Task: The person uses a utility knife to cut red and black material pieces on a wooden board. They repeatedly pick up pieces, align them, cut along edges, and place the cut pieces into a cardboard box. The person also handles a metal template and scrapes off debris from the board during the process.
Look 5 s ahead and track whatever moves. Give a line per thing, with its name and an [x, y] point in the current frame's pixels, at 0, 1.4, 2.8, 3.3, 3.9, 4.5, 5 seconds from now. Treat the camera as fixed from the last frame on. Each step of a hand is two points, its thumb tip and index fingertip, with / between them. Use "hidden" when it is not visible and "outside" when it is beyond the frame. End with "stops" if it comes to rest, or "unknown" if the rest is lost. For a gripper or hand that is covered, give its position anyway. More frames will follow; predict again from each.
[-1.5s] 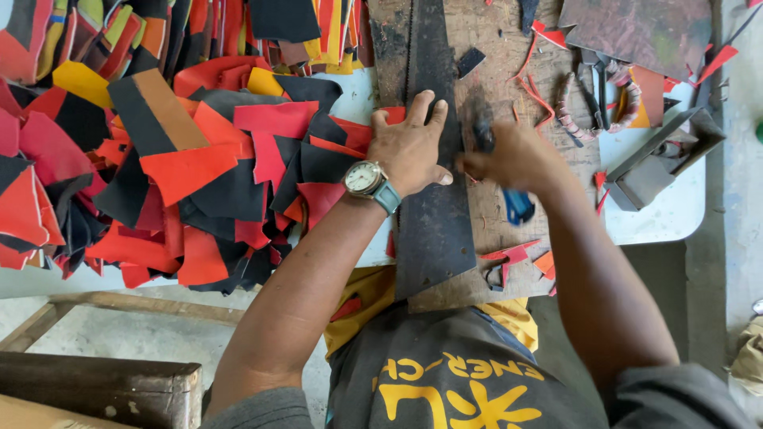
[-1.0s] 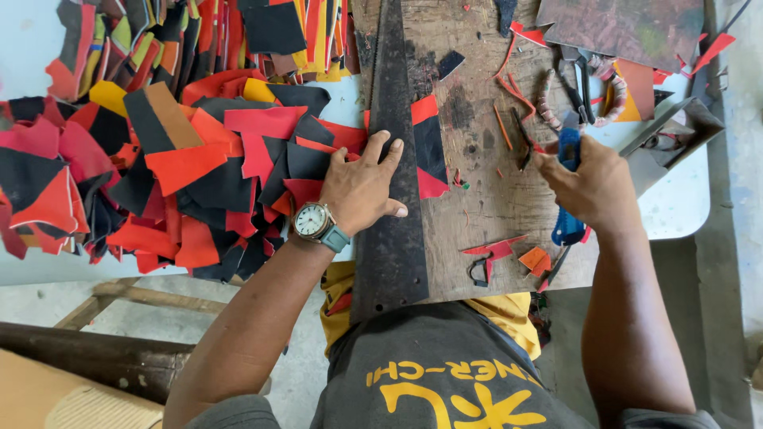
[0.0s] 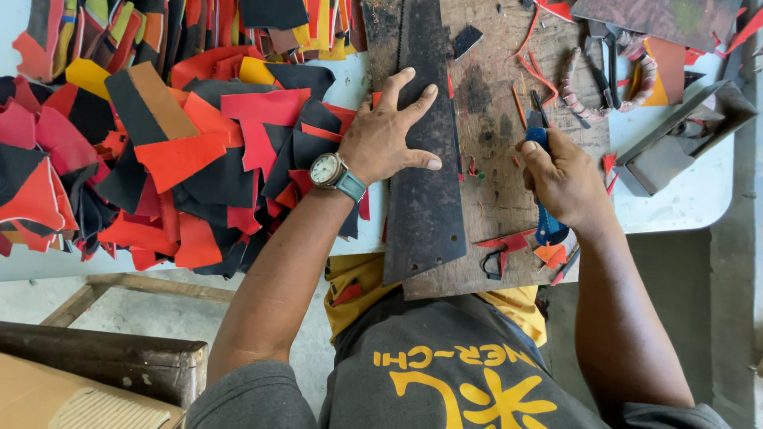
blue utility knife: [545, 179] [507, 138] [490, 246] [499, 134] [491, 182] [509, 175] [489, 133]
orange, black and pink patch with black wedge: [452, 131] hidden [461, 132] [398, 98] hidden hidden [398, 99]
right hand: [528, 142]/[527, 156] [488, 95]/[502, 106] [469, 213]/[489, 218] [477, 96]/[494, 102] [465, 145]/[486, 153] [492, 143]/[505, 148] [465, 105]/[487, 111]

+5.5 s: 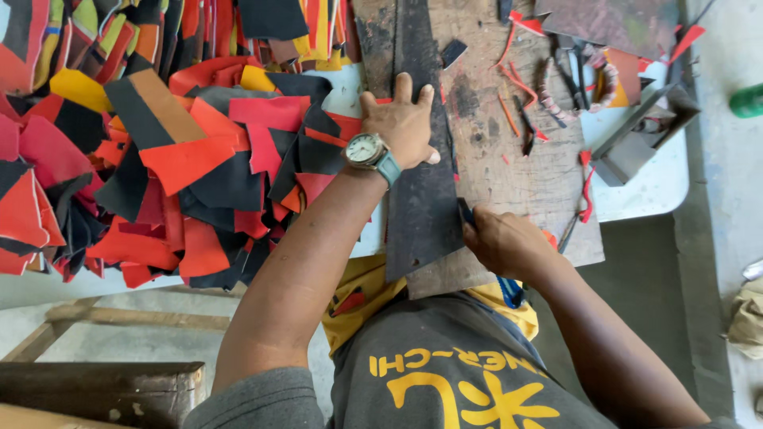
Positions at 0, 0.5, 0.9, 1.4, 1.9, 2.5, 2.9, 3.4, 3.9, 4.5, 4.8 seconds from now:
dark handsaw blade: [420, 145] [418, 128] [418, 128] [405, 145] [381, 181] stops
blue utility knife: [491, 254] [474, 130] [468, 132] [482, 181] [533, 170] stops
rectangular rusty metal plate: [608, 18] [608, 18] [608, 18] [608, 18] [608, 18] [608, 18] [596, 9] outside [436, 150] [431, 163] [431, 163]
orange, black and pink patch with black wedge: [384, 106] [381, 104] [382, 106] [431, 135] [422, 140] [503, 48] [408, 76] [395, 104] [382, 98] [429, 106] [412, 96]
green, brown and yellow patch: hidden hidden hidden hidden hidden hidden hidden outside outside [626, 43] [688, 38]
left hand: [435, 162]/[425, 86] [433, 162]/[425, 85] [432, 164]/[425, 88] [418, 177]/[412, 103] [431, 118]/[423, 85] [475, 9]/outside [382, 66]/[391, 53] [352, 79]/[365, 88] [336, 82]/[353, 94] [421, 146]/[419, 94] [406, 131]/[407, 109]
right hand: [468, 230]/[483, 232] [450, 100]/[467, 99] [444, 104]/[463, 108] [453, 165]/[479, 153] [500, 151]/[534, 141] [507, 86]/[510, 68] [559, 63]/outside outside [473, 198]/[463, 170] [613, 61]/[628, 38] [692, 24]/[683, 33]

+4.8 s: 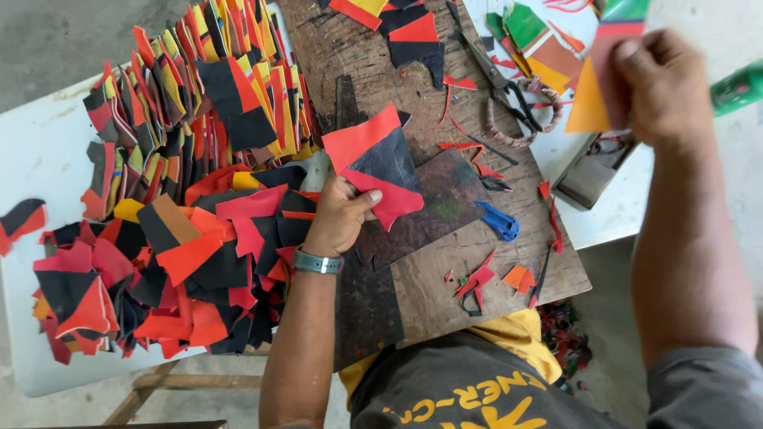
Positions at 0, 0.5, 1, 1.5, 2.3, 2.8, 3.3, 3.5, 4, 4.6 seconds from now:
rectangular rusty metal plate: [423, 206] [423, 206] [423, 206] [421, 206] [416, 207] [414, 204] [411, 203] [412, 206] [397, 213] [397, 213]
orange, black and pink patch with black wedge: [376, 164] [395, 170] [388, 175] [407, 176] [219, 93] stops
green, brown and yellow patch: [608, 66] [458, 170] [446, 169] [414, 136] hidden hidden hidden hidden hidden hidden
pink, black and orange patch with black band: [74, 288] [74, 288] [74, 288] [74, 288] [74, 288] [74, 288] [74, 288] [74, 288] [74, 288] [59, 284]
left hand: [378, 193]/[376, 175] [389, 188]/[385, 151] [385, 194]/[383, 163] [405, 189]/[384, 163] [236, 92]/[201, 88] [139, 97]/[109, 97] [174, 293]/[165, 297] [226, 276]/[215, 279] [88, 353]/[80, 353] [80, 284]/[31, 303]
right hand: [623, 46]/[620, 54] [473, 163]/[462, 138] [460, 160]/[448, 138] [410, 165]/[403, 148] [423, 180]/[421, 166] [406, 246]/[402, 234] [410, 271]/[407, 261] [436, 245]/[436, 233] [340, 260]/[334, 242] [301, 256]/[293, 244]

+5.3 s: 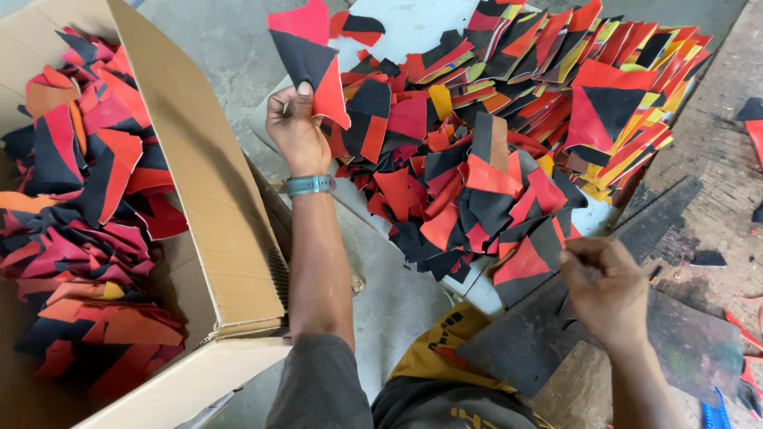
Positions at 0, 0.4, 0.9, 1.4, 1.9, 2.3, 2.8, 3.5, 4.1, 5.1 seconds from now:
pink, black and orange patch with black band: [308, 62] [451, 127] [387, 118] [334, 84] [375, 124] stops
black, tan and orange patch: [491, 155] [491, 155] [491, 155] [491, 155] [492, 155] [482, 128] [501, 128] hidden hidden hidden
pink T-shaped and black patch: [539, 200] [539, 200] [539, 200] [530, 205] [528, 205] [562, 175] [579, 170] [391, 91] [369, 116] [369, 116]
black patch with orange triangle: hidden hidden [530, 192] [530, 192] [530, 192] [530, 192] [530, 192] [530, 192] [545, 174] [500, 129]
left hand: [303, 84]/[296, 92] [418, 155]/[413, 152] [365, 115]/[352, 113] [319, 94]/[307, 96] [487, 162]/[470, 141] [461, 119]/[454, 113] [483, 115]/[485, 111] [385, 84]/[373, 71] [430, 110]/[418, 93] [456, 104]/[465, 82]
right hand: [565, 252]/[573, 245] [572, 204]/[580, 185] [571, 255]/[591, 231] [525, 203]/[547, 172] [544, 197]/[560, 188] [597, 146]/[605, 145] [623, 132]/[632, 127] [561, 173]/[567, 157] [545, 159]/[549, 145] [528, 216]/[543, 185]

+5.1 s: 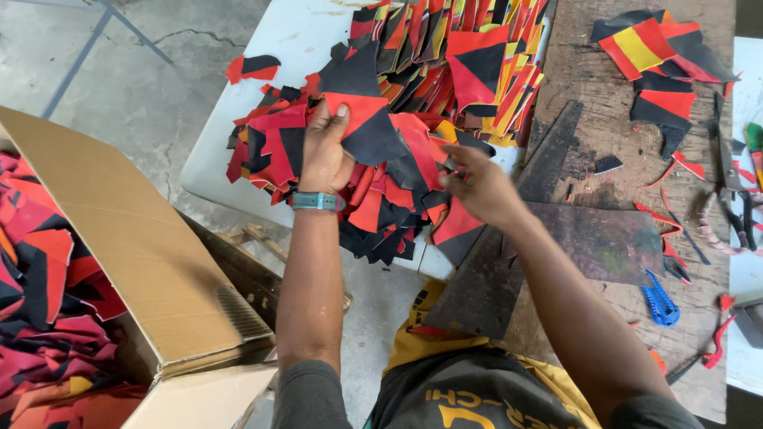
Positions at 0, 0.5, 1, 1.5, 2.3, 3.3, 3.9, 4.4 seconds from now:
rectangular rusty metal plate: [584, 243] [582, 245] [607, 234] [607, 234] [607, 234] [607, 215] [601, 207] [663, 214]
black patch with orange triangle: [356, 110] [319, 113] [349, 130] [291, 118] hidden hidden hidden hidden
black and crimson patch with orange end: [417, 149] [417, 149] [417, 149] [459, 133] [565, 151] [507, 177] [529, 199] [500, 223]
left hand: [343, 104]/[345, 83] [290, 112]/[295, 93] [329, 121]/[329, 107] [287, 106]/[254, 91] [513, 192]/[492, 160] [466, 208]/[477, 168] [496, 222]/[509, 181] [465, 241]/[465, 217]
right hand: [445, 180]/[449, 149] [559, 288]/[558, 211] [457, 184]/[481, 165] [454, 167]/[474, 160] [546, 186]/[572, 180] [607, 274]/[608, 190] [597, 260]/[603, 192] [540, 332]/[540, 304]

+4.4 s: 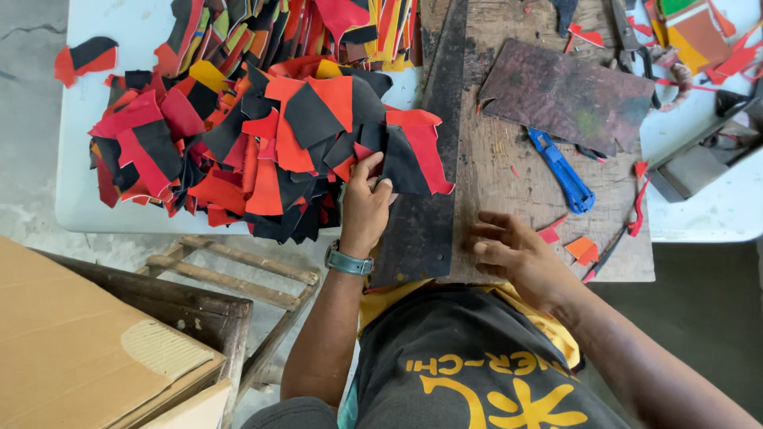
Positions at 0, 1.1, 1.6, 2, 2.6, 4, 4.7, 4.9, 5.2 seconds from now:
dark handsaw blade: [429, 161] [572, 155] [469, 188] [450, 172] [459, 165] [558, 186] [507, 184] [460, 182] [450, 188]
blue utility knife: [560, 169] [560, 169] [560, 169] [560, 169] [587, 97] [651, 211] [581, 219] [516, 236] [500, 233]
black and crimson patch with orange end: [415, 153] [448, 109] [482, 117] [481, 118] [486, 128] [460, 122] [451, 123] [439, 120] [484, 132]
left hand: [388, 182]/[382, 156] [440, 140]/[439, 126] [426, 155]/[435, 140] [465, 136]/[459, 88] [467, 122]/[453, 75] [450, 149]/[439, 102] [426, 155]/[433, 116] [428, 158]/[431, 117] [454, 163]/[459, 104]
right hand: [481, 249]/[478, 220] [596, 221]/[581, 213] [507, 238]/[509, 205] [530, 217]/[526, 188] [570, 114]/[591, 97] [619, 232]/[611, 217] [548, 233]/[545, 201] [493, 243]/[499, 208] [486, 250]/[494, 214]

